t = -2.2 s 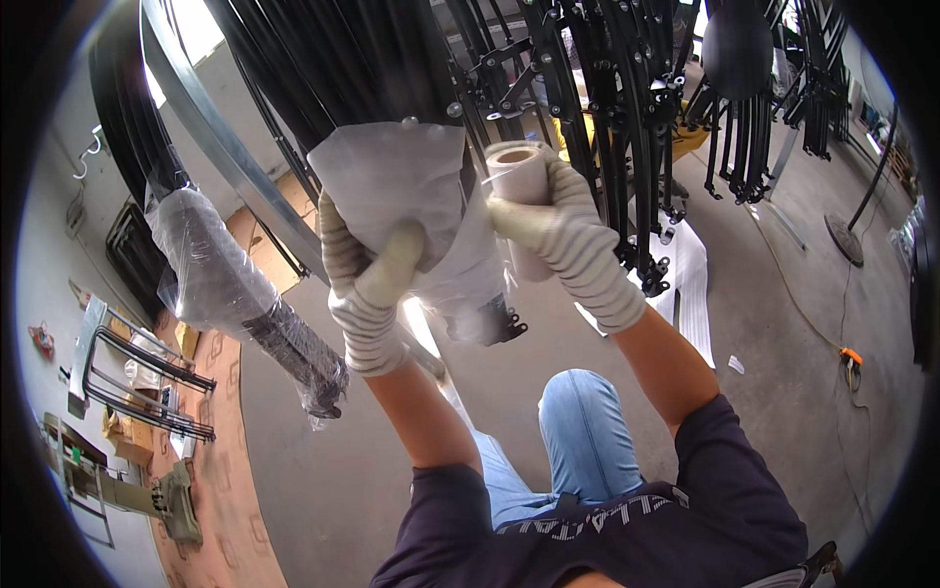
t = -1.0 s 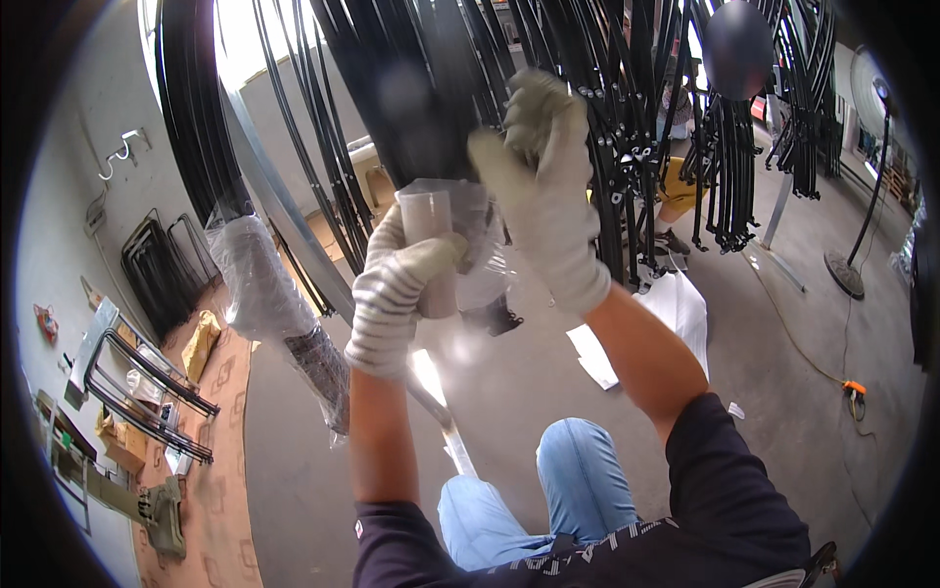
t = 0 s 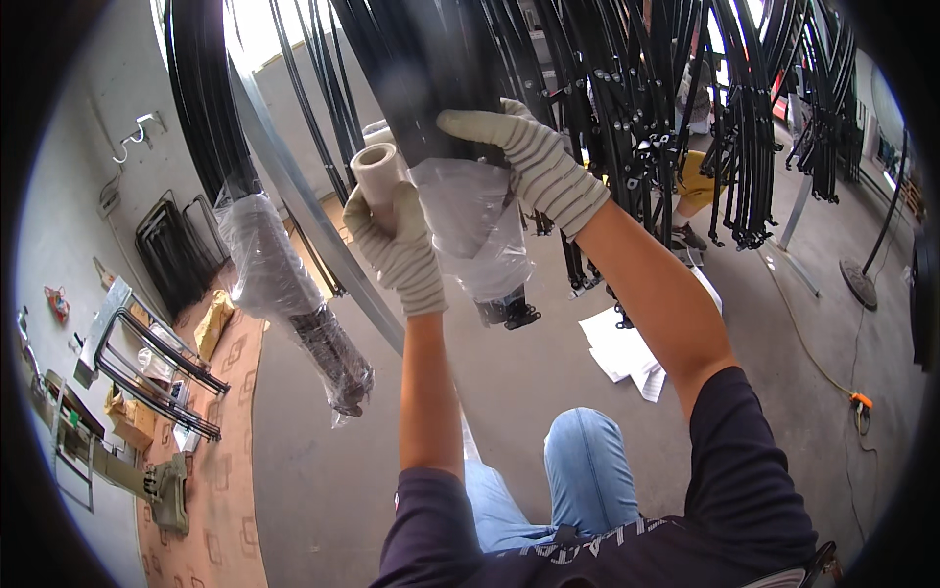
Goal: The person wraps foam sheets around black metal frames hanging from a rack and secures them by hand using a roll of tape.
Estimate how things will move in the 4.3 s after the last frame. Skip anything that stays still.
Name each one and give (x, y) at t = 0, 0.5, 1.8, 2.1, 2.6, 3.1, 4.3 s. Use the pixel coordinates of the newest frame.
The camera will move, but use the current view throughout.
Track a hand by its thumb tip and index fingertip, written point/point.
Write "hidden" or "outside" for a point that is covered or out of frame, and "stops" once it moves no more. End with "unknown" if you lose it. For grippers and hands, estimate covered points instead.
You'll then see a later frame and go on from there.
roll of clear wrapping tape: (382, 187) hidden (567, 200) (419, 174) (385, 203) hidden (416, 298)
bundle of black metal frames with foam wrap: (455, 176) (429, 179) (434, 180) (460, 173) (455, 180) (490, 158) (474, 164)
left hand: (408, 186)/(381, 187) (419, 148)/(423, 145) (415, 186)/(397, 155) (385, 290)/(400, 238) (378, 227)/(401, 197) (459, 192)/(449, 170) (463, 322)/(463, 261)
right hand: (453, 121)/(459, 115) (496, 95)/(464, 103) (564, 173)/(536, 162) (394, 221)/(427, 184) (499, 110)/(488, 114) (468, 134)/(460, 145) (486, 341)/(460, 282)

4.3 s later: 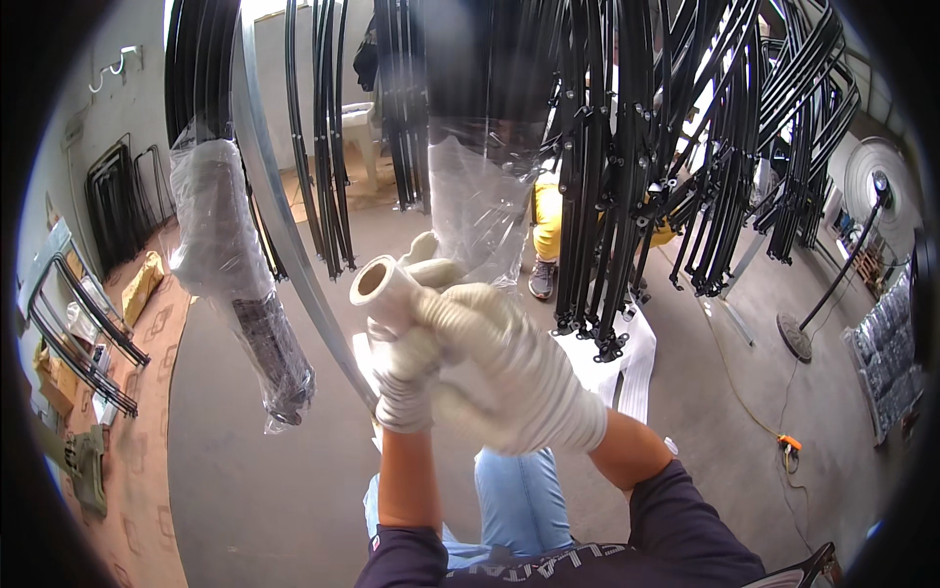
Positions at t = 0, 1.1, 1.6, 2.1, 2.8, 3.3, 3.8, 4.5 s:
roll of clear wrapping tape: (389, 298) hidden hidden (581, 273) (424, 383) (398, 343) (459, 329) (538, 309)
bundle of black metal frames with foam wrap: (482, 162) (503, 164) (496, 173) (490, 184) (435, 200) (423, 199) (411, 197) (420, 202)
left hand: (441, 333)/(438, 264) (451, 228)/(466, 214) (487, 266)/(491, 234) (481, 346)/(456, 302) (460, 403)/(440, 354) (428, 352)/(389, 328) (410, 322)/(412, 293) (417, 310)/(422, 287)
right hand: (466, 358)/(452, 288) (555, 183)/(525, 175) (556, 225)/(531, 199) (552, 283)/(563, 250) (455, 407)/(460, 366) (489, 312)/(487, 289) (477, 297)/(468, 285) (501, 311)/(532, 286)

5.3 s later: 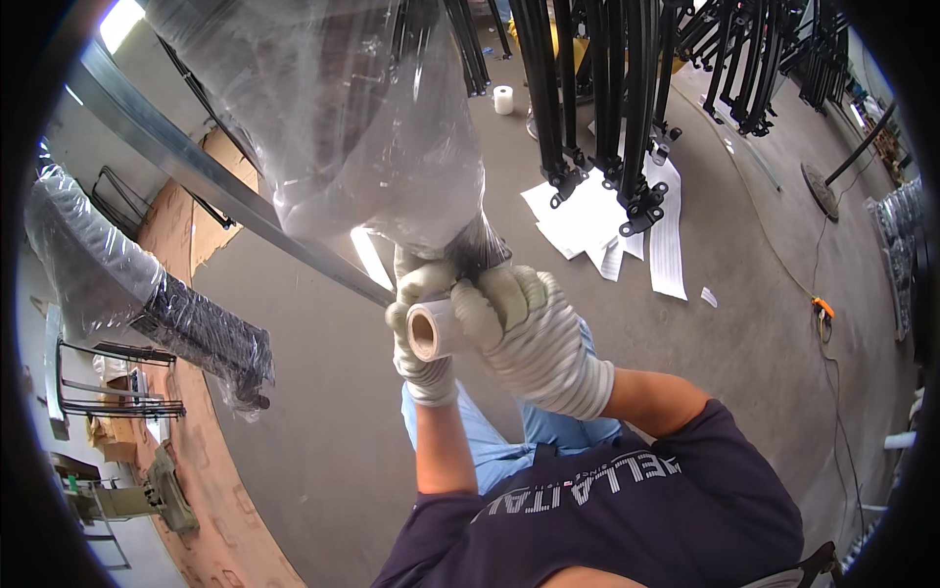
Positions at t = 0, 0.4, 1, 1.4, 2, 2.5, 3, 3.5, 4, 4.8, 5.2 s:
roll of clear wrapping tape: (444, 326) (388, 328) (367, 287) (426, 291) (500, 297) (517, 303) (515, 318) (449, 328) (394, 356) (356, 334) hidden
bundle of black metal frames with foam wrap: (345, 81) (314, 83) (376, 81) (356, 109) (289, 109) (290, 110) (289, 117) (275, 110) (235, 136) (178, 172) (261, 155)
left hand: (416, 320)/(437, 268) (435, 316)/(405, 276) (406, 282)/(354, 258) (401, 248)/(388, 217) (452, 279)/(499, 228) (482, 304)/(510, 247) (516, 355)/(506, 309) (470, 346)/(485, 322) (414, 396)/(431, 387) (389, 325)/(339, 321) (350, 277)/(335, 259)
right hand: (475, 327)/(462, 287) (454, 351)/(432, 307) (379, 229)/(385, 189) (392, 292)/(384, 221) (394, 290)/(388, 231) (397, 281)/(375, 212) (422, 278)/(414, 242) (403, 282)/(388, 233) (433, 300)/(369, 231) (353, 324)/(367, 234) (367, 326)/(383, 228)

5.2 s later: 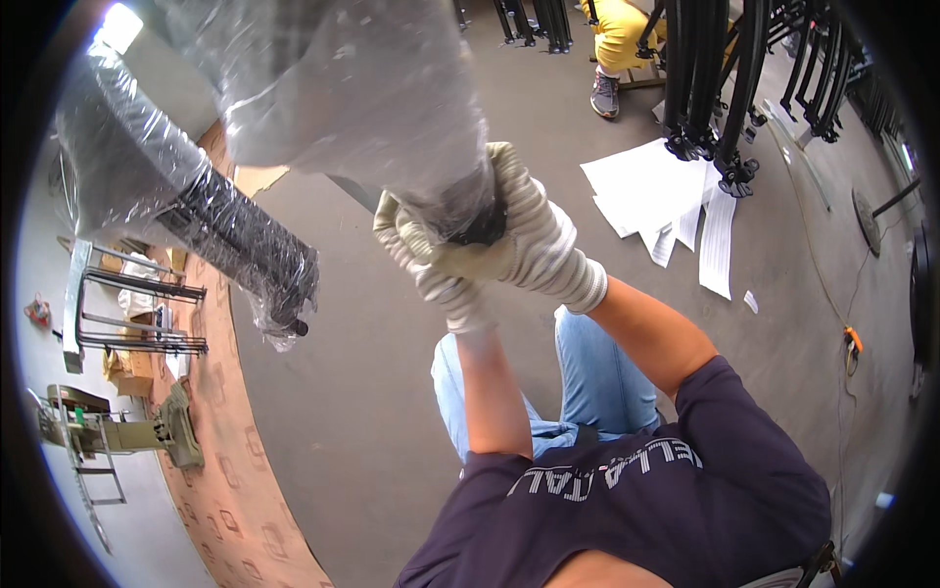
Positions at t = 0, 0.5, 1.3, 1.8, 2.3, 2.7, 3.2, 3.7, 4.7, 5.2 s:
roll of clear wrapping tape: hidden hidden hidden hidden (519, 232) (517, 233) (515, 234) (562, 225) (542, 123) (520, 66)
bundle of black metal frames with foam wrap: (338, 66) (371, 59) (286, 51) (357, 6) outside (355, 3) (367, 3) outside (311, 23) (334, 11)
left hand: (414, 210)/(398, 192) (472, 191)/(467, 169) (484, 187)/(485, 167) (464, 170)/(452, 130) (527, 176)/(505, 105) (522, 172)/(495, 105) (521, 196)/(494, 116) (515, 140)/(510, 118) (447, 80)/(466, 64) (384, 52)/(384, 34)
right hand: (431, 262)/(461, 161) (511, 142)/(470, 147) (518, 143)/(483, 126) (508, 149)/(485, 156) (527, 160)/(495, 148) (464, 142)/(430, 145) (541, 194)/(487, 191) (566, 199)/(546, 203) (588, 99)/(548, 102) (526, 98)/(535, 77)

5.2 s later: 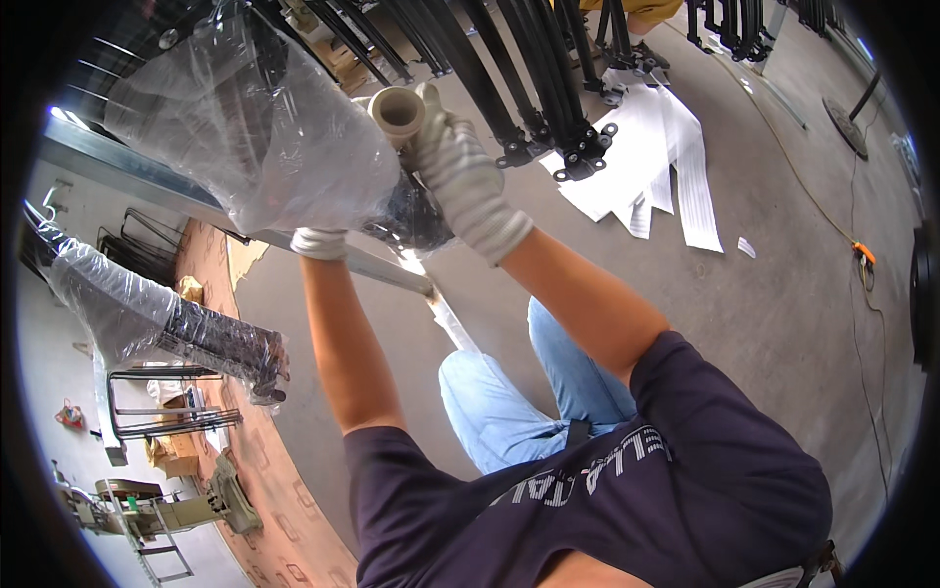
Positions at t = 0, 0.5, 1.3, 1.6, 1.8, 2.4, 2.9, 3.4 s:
roll of clear wrapping tape: (398, 118) (371, 171) (328, 287) (363, 279) (586, 263) (499, 282) (473, 346) (559, 238)
bundle of black metal frames with foam wrap: (242, 118) (267, 120) (298, 93) (301, 84) (288, 116) (292, 90) (274, 93) (248, 70)
left hand: (285, 150)/(287, 126) (332, 215)/(344, 173) (366, 269)/(330, 272) (413, 255)/(372, 253) (568, 277)/(558, 236) (505, 279)/(480, 258) (502, 328)/(470, 312) (542, 294)/(512, 226)
right hand: (411, 145)/(417, 121) (365, 249)/(382, 183) (374, 230)/(371, 178) (380, 235)/(372, 183) (369, 236)/(366, 195) (386, 221)/(375, 163) (389, 222)/(392, 162) (532, 266)/(533, 223)

